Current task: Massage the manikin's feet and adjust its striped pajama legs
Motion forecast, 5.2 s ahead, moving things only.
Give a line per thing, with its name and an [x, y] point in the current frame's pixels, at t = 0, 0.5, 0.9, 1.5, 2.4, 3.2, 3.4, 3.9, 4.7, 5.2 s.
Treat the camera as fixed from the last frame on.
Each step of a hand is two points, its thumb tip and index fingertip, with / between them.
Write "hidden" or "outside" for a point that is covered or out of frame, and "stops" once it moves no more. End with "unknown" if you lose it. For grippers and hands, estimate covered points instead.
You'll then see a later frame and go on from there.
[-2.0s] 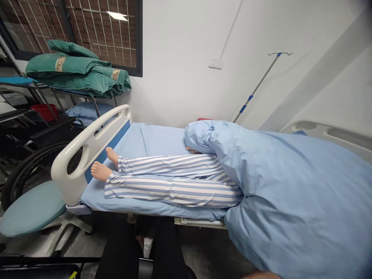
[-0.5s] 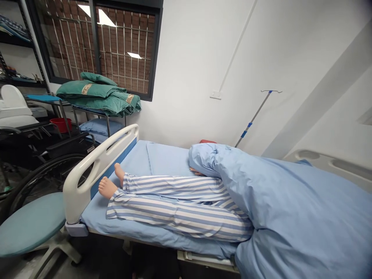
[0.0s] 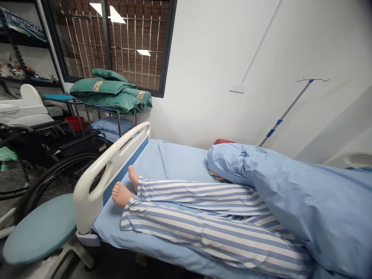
left hand: [138, 251]/[134, 242] [137, 236]/[136, 227] [120, 192]/[124, 191] [122, 188]/[122, 185] [154, 180]/[156, 181] [161, 173]/[161, 179] [169, 172]/[170, 178] [189, 174]/[189, 179] [222, 178]/[221, 183] [195, 173]/[193, 179]

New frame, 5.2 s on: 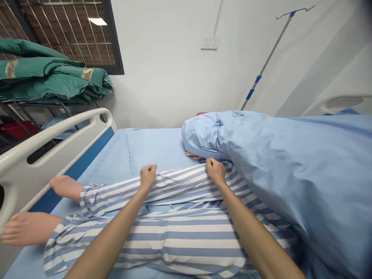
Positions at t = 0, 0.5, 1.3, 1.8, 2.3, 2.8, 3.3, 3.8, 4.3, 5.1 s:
left hand: [154, 165]/[152, 173] [109, 179]/[111, 185] [135, 165]/[135, 173] [161, 164]/[163, 173] [183, 160]/[187, 168] [195, 163]/[197, 171] [115, 173]/[113, 182] [114, 177]/[116, 184] [124, 172]/[125, 180] [160, 166]/[157, 175]
right hand: [207, 159]/[205, 165] [135, 164]/[135, 172] [143, 165]/[145, 173] [166, 162]/[170, 170] [188, 160]/[192, 168] unknown

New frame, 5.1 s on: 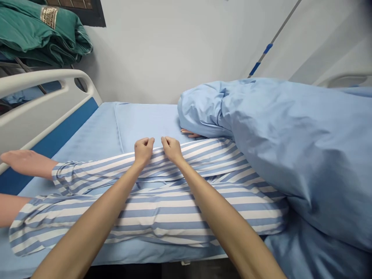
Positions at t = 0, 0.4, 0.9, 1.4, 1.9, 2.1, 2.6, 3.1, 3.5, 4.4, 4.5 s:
left hand: [153, 141]/[149, 150] [169, 139]/[167, 148] [193, 135]/[194, 143] [193, 141]/[193, 144] [135, 160]/[129, 169] [69, 179]/[61, 194] [72, 190]/[73, 200] [75, 191]/[80, 196] [76, 191]/[81, 196] [74, 192]/[76, 199] [79, 185]/[77, 197]
right hand: [161, 134]/[164, 145] [178, 132]/[180, 144] [197, 133]/[194, 141] [214, 132]/[210, 139] [209, 137]/[208, 141] [209, 140]/[207, 144] [73, 185]/[85, 201] [73, 192]/[77, 204] [71, 193]/[76, 202] [80, 192]/[81, 209] [87, 190]/[92, 207]

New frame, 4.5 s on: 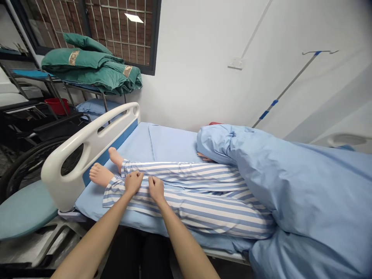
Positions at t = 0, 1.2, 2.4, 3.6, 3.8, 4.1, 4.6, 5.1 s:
left hand: [142, 173]/[141, 179] [202, 185]/[198, 194] [165, 176]/[163, 185] [136, 178]/[136, 184] [139, 173]/[138, 181] [147, 175]/[145, 183] [165, 179]/[162, 187] [183, 184]/[179, 191]
right hand: [151, 175]/[152, 185] [216, 191]/[214, 201] [255, 196]/[250, 205] [137, 176]/[139, 186] [142, 174]/[142, 183] [154, 176]/[155, 186] [174, 180]/[175, 190] [195, 184]/[196, 195]

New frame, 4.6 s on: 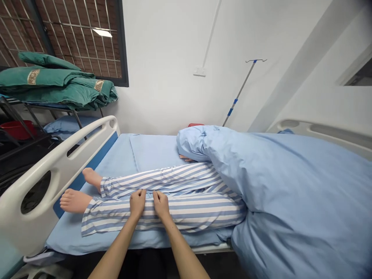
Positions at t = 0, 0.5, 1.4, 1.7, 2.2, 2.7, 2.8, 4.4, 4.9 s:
manikin's right leg and foot in striped pajamas: [151, 180] [151, 180] [151, 180] [151, 180] [151, 180] [151, 180] [151, 180] [156, 183] [152, 167]
left hand: [146, 190]/[143, 199] [164, 192]/[161, 200] [197, 186]/[200, 198] [204, 188]/[206, 198] [197, 192]/[197, 202] [131, 190]/[132, 197] [121, 192]/[123, 197] [119, 197]/[124, 198] [100, 169]/[106, 172]
right hand: [153, 190]/[156, 200] [174, 189]/[176, 199] [212, 189]/[214, 199] [222, 188]/[223, 199] [224, 189]/[223, 198] [220, 190]/[219, 197] [219, 191]/[218, 197] [100, 196]/[105, 184] [90, 165]/[101, 154]

